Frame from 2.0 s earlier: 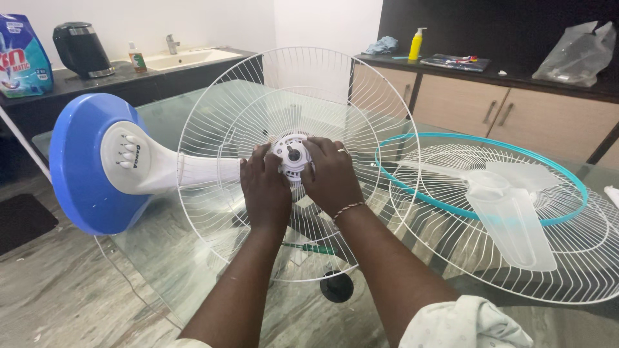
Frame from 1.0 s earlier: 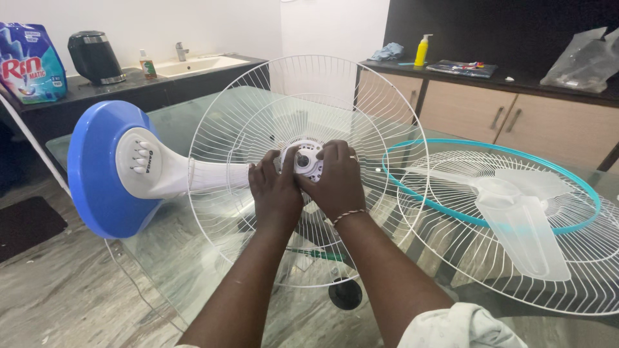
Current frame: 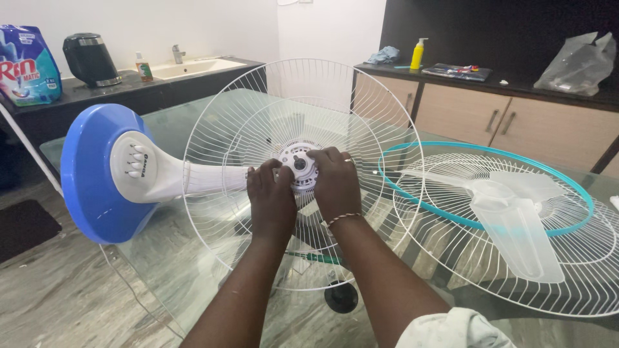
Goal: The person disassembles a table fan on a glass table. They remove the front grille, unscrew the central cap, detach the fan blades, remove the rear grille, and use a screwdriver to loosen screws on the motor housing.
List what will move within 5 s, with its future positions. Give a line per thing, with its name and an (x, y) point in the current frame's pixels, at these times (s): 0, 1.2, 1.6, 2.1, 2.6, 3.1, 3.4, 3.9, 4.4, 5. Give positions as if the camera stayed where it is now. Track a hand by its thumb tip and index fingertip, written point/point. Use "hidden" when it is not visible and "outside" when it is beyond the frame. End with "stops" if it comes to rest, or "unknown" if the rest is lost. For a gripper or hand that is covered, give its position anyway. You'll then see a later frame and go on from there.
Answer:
left hand: (288, 187)/(290, 176) (288, 186)/(283, 162) (287, 187)/(284, 171) (291, 184)/(281, 148) (287, 189)/(285, 154) (293, 185)/(288, 152) (286, 189)/(290, 151) (287, 187)/(287, 173) (289, 185)/(288, 146) (286, 184)/(284, 166)
right hand: (322, 169)/(310, 155) (306, 177)/(306, 153) (305, 181)/(307, 151) (290, 175)/(312, 155) (312, 173)/(315, 148) (293, 182)/(312, 157) (292, 178)/(312, 155) (314, 167)/(318, 146) (292, 178)/(318, 152) (314, 175)/(322, 147)

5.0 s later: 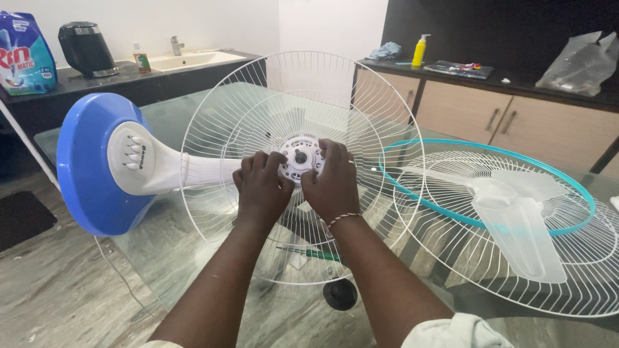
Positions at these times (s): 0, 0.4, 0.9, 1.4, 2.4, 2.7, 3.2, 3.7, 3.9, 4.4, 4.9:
left hand: (284, 181)/(283, 162) (284, 182)/(283, 156) (285, 182)/(286, 153) (284, 182)/(282, 158) (283, 182)/(286, 146) (282, 181)/(284, 154) (287, 181)/(291, 173) (287, 181)/(285, 146) (289, 180)/(286, 152) (289, 175)/(289, 166) (293, 179)/(282, 142)
right hand: (314, 172)/(322, 144) (322, 154)/(324, 145) (298, 175)/(314, 147) (315, 165)/(315, 145) (310, 163)/(314, 143) (314, 156)/(314, 145) (317, 153)/(318, 145) (315, 157)/(318, 145) (303, 174)/(316, 147) (322, 156)/(318, 147) (304, 168)/(320, 135)

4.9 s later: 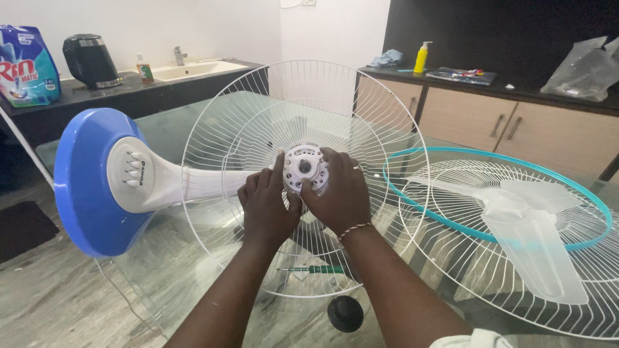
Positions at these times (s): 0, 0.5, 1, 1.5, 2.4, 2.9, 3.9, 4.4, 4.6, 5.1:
white wire rear grille: (305, 171) (305, 171) (305, 171) (305, 171) (304, 172) (305, 171) (301, 186) stops
white plastic lock nut: (305, 166) (303, 168) (304, 169) (303, 169) (306, 174) (308, 179) (311, 192) (328, 206) (344, 216) (425, 306)
left hand: (295, 195)/(283, 156) (291, 194)/(285, 170) (290, 194)/(287, 164) (289, 195)/(286, 180) (292, 195)/(288, 179) (296, 198)/(292, 183) (301, 218)/(298, 186) (313, 241)/(309, 205) (336, 252)/(329, 216) (358, 296)/(361, 273)
right hand: (306, 183)/(323, 150) (320, 173)/(326, 150) (305, 184)/(326, 151) (319, 182)/(324, 148) (308, 194)/(314, 160) (305, 198)/(316, 169) (311, 204)/(328, 185) (322, 212)/(336, 198) (335, 223)/(346, 203) (412, 285)/(414, 264)

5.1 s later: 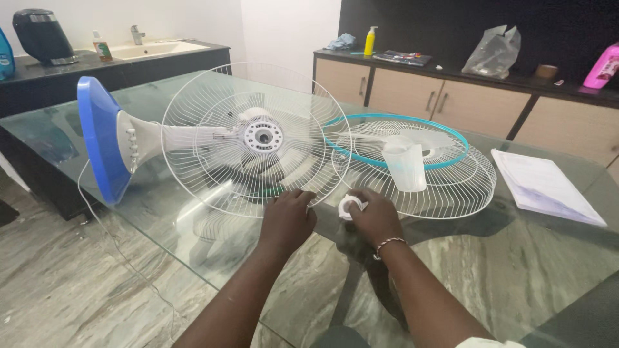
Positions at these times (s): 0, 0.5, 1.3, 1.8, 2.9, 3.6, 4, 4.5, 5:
white wire rear grille: (262, 136) (262, 136) (262, 136) (263, 139) (277, 109) (394, 113) (404, 134) (404, 135) (396, 133)
white plastic lock nut: (350, 207) (345, 216) hidden hidden (364, 208) stops
left hand: (310, 211)/(313, 197) (301, 219)/(306, 214) (305, 218)/(310, 217) (304, 220)/(312, 213) (313, 204)/(321, 188) (390, 166)/(397, 165) (392, 164)/(395, 164) (386, 173)/(390, 153) (304, 207)/(293, 182)
right hand: (347, 203)/(350, 191) (347, 209)/(355, 197) (333, 174)/(359, 168) (344, 176)/(358, 171) (362, 156)/(372, 149) (445, 152)/(464, 156) (441, 148)/(484, 161) (397, 147)/(416, 124) (298, 177)/(303, 165)

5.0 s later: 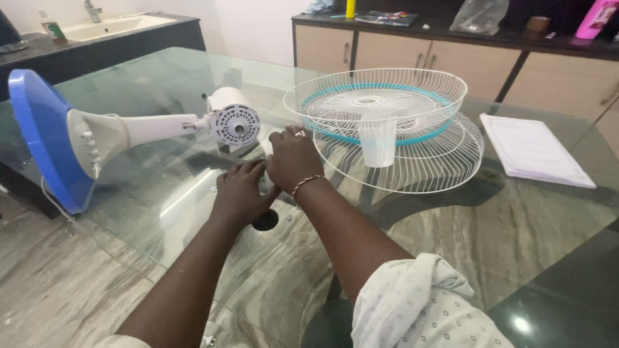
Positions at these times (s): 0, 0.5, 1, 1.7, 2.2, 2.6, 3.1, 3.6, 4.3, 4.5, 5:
blue and white table fan body: (129, 132) (129, 132) (129, 132) (129, 132) (129, 132) (132, 134) (139, 136) (142, 134) (138, 133) (139, 133) (142, 121)
green screwdriver: (250, 180) (253, 180) (249, 180) (250, 182) (268, 149) (270, 141) (286, 128) hidden hidden hidden (263, 125)
left hand: (279, 187)/(266, 161) (247, 181)/(250, 171) (243, 186)/(242, 178) (244, 188)/(244, 173) (215, 158)/(203, 133) (246, 147)/(223, 98) (253, 146)/(234, 109) (257, 159)/(238, 119) (206, 143)/(157, 134) (175, 141)/(124, 147) (187, 139)/(138, 140)
right hand: (269, 155)/(275, 142) (268, 173)/(276, 169) (286, 197)/(287, 182) (258, 182)/(261, 175) (267, 155)/(275, 158) (269, 145)/(276, 146) (283, 135)/(290, 126) (265, 131)/(279, 119) (252, 135)/(274, 122) (253, 135)/(273, 123) (243, 152)/(258, 140)

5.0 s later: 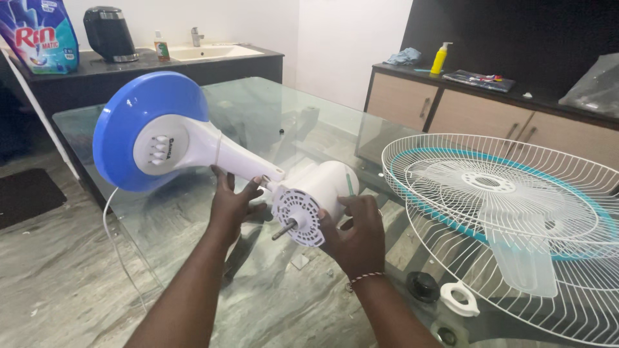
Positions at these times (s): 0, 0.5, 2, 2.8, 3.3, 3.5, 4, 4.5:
blue and white table fan body: (219, 152) (223, 144) (219, 158) (249, 161) (238, 171) (235, 170) (232, 166) (230, 171)
green screwdriver: (349, 186) (330, 181) (318, 157) (323, 174) (326, 186) (324, 169) (302, 148) (293, 150)
left hand: (258, 180)/(209, 169) (264, 174)/(271, 172) (272, 181)/(274, 192) (267, 179)/(256, 170) (250, 196)/(246, 176) (244, 202)/(243, 177) (239, 206)/(242, 176) (241, 207)/(244, 179)
right hand: (319, 213)/(339, 201) (296, 240)/(318, 189) (291, 183)/(307, 179) (303, 190)/(312, 204) (295, 183)/(319, 169) (300, 166)/(311, 148) (291, 134)/(302, 107) (287, 143)/(291, 109)

